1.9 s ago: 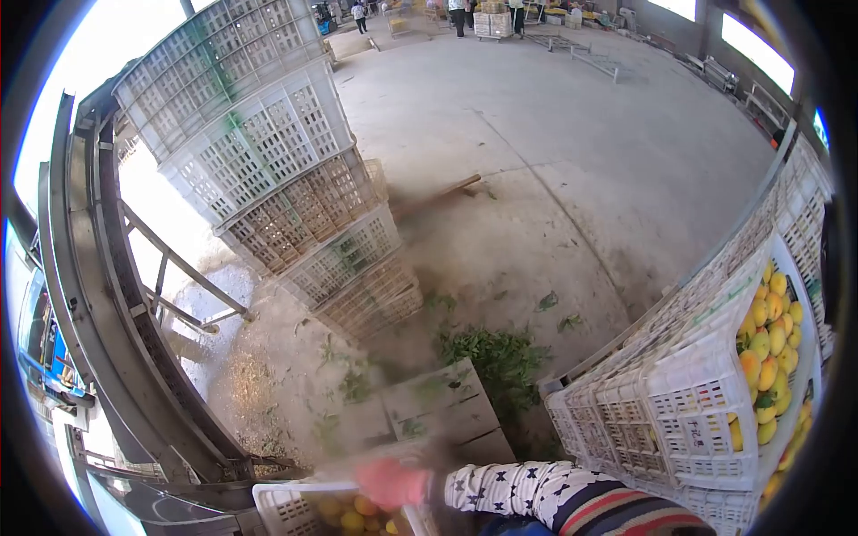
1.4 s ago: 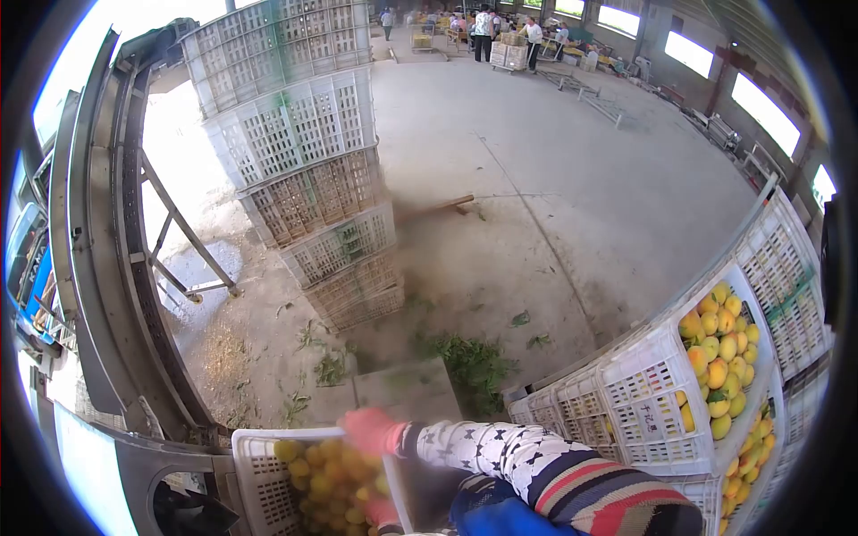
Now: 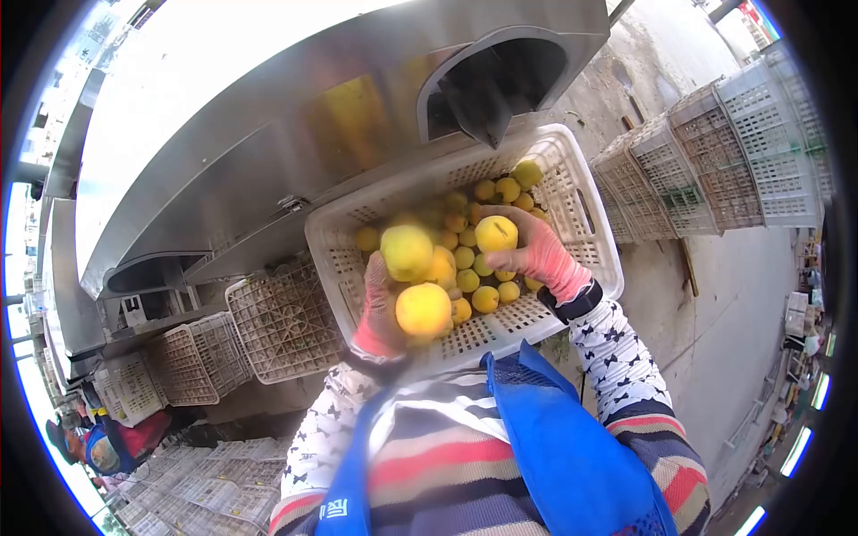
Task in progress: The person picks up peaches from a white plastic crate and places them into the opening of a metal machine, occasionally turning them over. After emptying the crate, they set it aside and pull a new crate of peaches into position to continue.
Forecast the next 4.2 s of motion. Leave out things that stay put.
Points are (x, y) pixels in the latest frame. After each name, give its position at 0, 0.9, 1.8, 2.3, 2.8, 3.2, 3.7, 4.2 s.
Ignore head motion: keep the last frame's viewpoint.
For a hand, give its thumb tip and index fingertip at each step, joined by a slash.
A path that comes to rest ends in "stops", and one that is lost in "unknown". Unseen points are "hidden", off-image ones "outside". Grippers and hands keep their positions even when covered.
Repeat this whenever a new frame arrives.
yellow peach: (496, 234) (479, 115) hidden hidden hidden hidden hidden hidden
yellow-green peach: (406, 251) (397, 217) (474, 109) hidden hidden hidden hidden hidden
yellow peach: (437, 268) (423, 241) (415, 216) (422, 194) hidden hidden hidden hidden
orange-yellow peach: (424, 310) (410, 278) (400, 258) (414, 251) (418, 226) (428, 191) (465, 85) hidden
left hand: (365, 258)/(429, 247) (363, 217)/(426, 222) (386, 208)/(412, 191) (388, 194)/(431, 198) (425, 217)/(424, 203) (435, 199)/(436, 179) (408, 205)/(417, 206) (461, 229)/(454, 215)
right hand: (488, 264)/(483, 205) (461, 118)/(487, 98) (458, 119)/(497, 78) (444, 156)/(473, 119) (464, 113)/(490, 77) (420, 226)/(443, 148) (457, 102)/(487, 76) (506, 227)/(494, 203)

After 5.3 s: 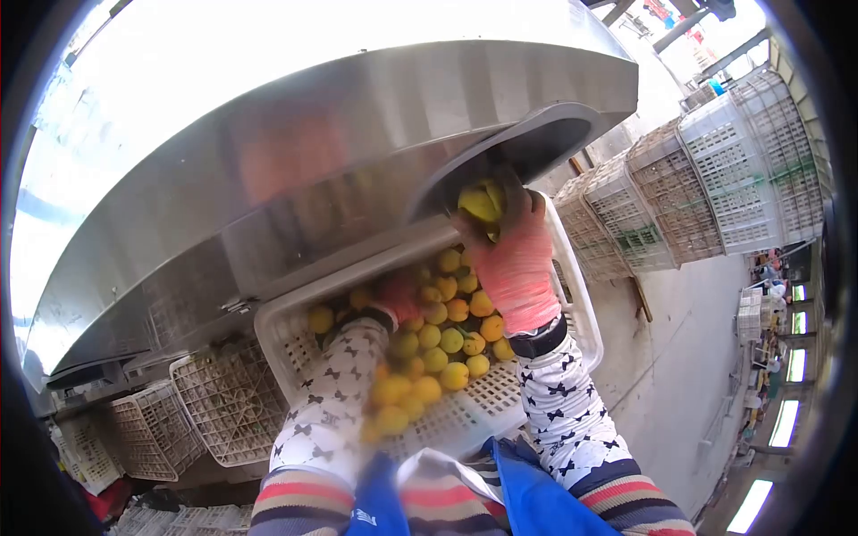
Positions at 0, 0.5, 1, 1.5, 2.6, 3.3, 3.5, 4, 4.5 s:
yellow peach: hidden hidden (507, 317) (510, 343) hidden hidden hidden hidden hidden
yellow-green peach: hidden hidden hidden (458, 348) (461, 167) hidden hidden hidden hidden
yellow peach: hidden hidden hidden (463, 396) (430, 315) (484, 238) (458, 166) hidden hidden
left hand: (434, 308)/(424, 264) (439, 320)/(430, 302) (443, 331)/(426, 320) (436, 361)/(472, 330) (449, 318)/(436, 277) (442, 276)/(457, 258) (360, 312)/(367, 296) (317, 355)/(318, 346) (319, 356)/(318, 348)
right hand: (456, 213)/(499, 167) (512, 320)/(517, 300) (519, 335)/(501, 305) (521, 367)/(510, 303) (454, 197)/(487, 151) (456, 270)/(499, 205) (445, 177)/(487, 145) (438, 296)/(445, 280) (426, 309)/(422, 277)

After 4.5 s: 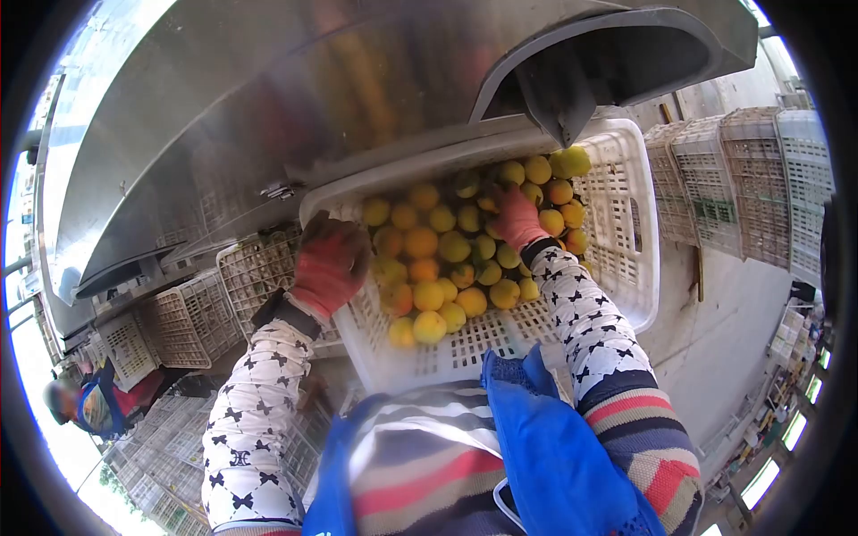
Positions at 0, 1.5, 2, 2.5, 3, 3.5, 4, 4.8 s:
yellow peach: hidden hidden (444, 271) (621, 122) (572, 108) hidden hidden hidden
orange-yellow peach: hidden hidden hidden hidden hidden hidden (555, 199) (539, 235)
left hand: (364, 251)/(364, 242) (359, 250)/(357, 242) (425, 298)/(413, 291) (446, 326)/(425, 291) (439, 324)/(421, 291) (451, 338)/(431, 307) (460, 318)/(438, 287) (379, 180)/(499, 193)
right hand: (489, 217)/(491, 183) (426, 272)/(434, 248) (447, 286)/(442, 259) (591, 136)/(636, 98) (542, 119)/(602, 76) (541, 199)/(546, 181) (546, 219)/(561, 182) (550, 307)/(538, 178)

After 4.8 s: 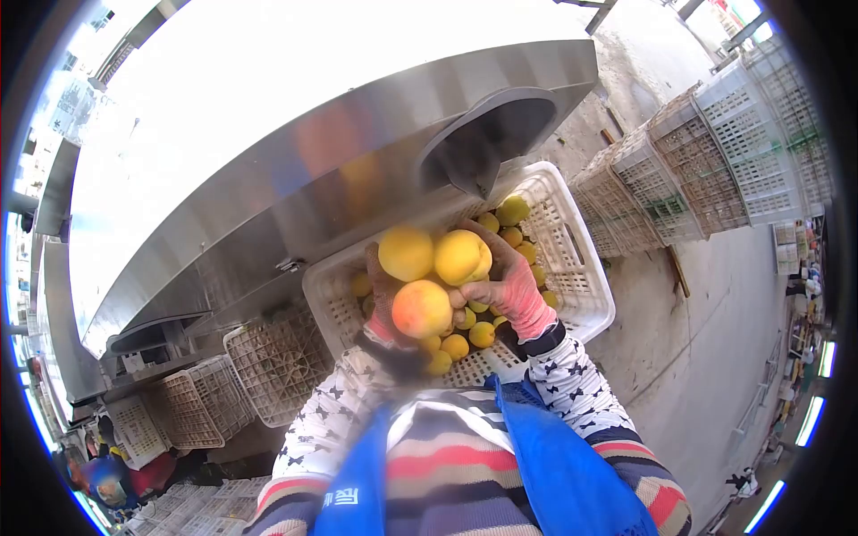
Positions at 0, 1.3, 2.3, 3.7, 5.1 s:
orange-yellow peach: (463, 257) (470, 156) hidden hidden hidden
yellow peach: (406, 252) (437, 212) (443, 219) hidden hidden
red-blushed peach: (421, 308) (441, 264) (442, 278) (471, 167) hidden
left hand: (360, 245)/(437, 240) (401, 205)/(453, 205) (409, 211)/(455, 209) (416, 231)/(440, 238) (472, 270)/(467, 259)
right hand: (473, 293)/(461, 225) (472, 171)/(488, 138) (458, 234)/(477, 168) (456, 181)/(481, 147) (492, 241)/(503, 218)

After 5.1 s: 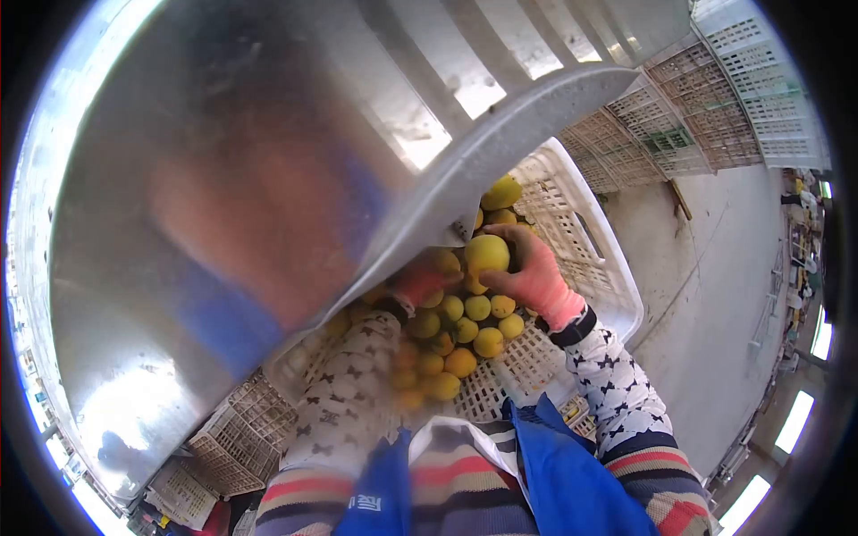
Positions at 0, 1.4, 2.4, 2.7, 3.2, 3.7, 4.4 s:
yellow-green peach: (487, 256) (437, 315) (333, 407) (381, 382) (420, 368) hidden hidden
yellow peach with a leaf: (444, 265) (462, 307) (406, 382) (455, 227) hidden hidden hidden
orange-yellow peach: hidden (438, 358) (381, 457) (398, 433) (417, 425) (406, 352) hidden
left hand: (462, 282)/(452, 263) (426, 328)/(455, 302) (277, 422)/(363, 369) (316, 396)/(398, 353) (364, 381)/(413, 330) (420, 354)/(396, 310) (367, 325)/(374, 312)
right hand: (483, 275)/(492, 230) (486, 232)/(503, 184) (425, 395)/(442, 292) (434, 282)/(463, 176) (426, 423)/(423, 308) (397, 209)/(414, 134) (395, 182)/(419, 117)

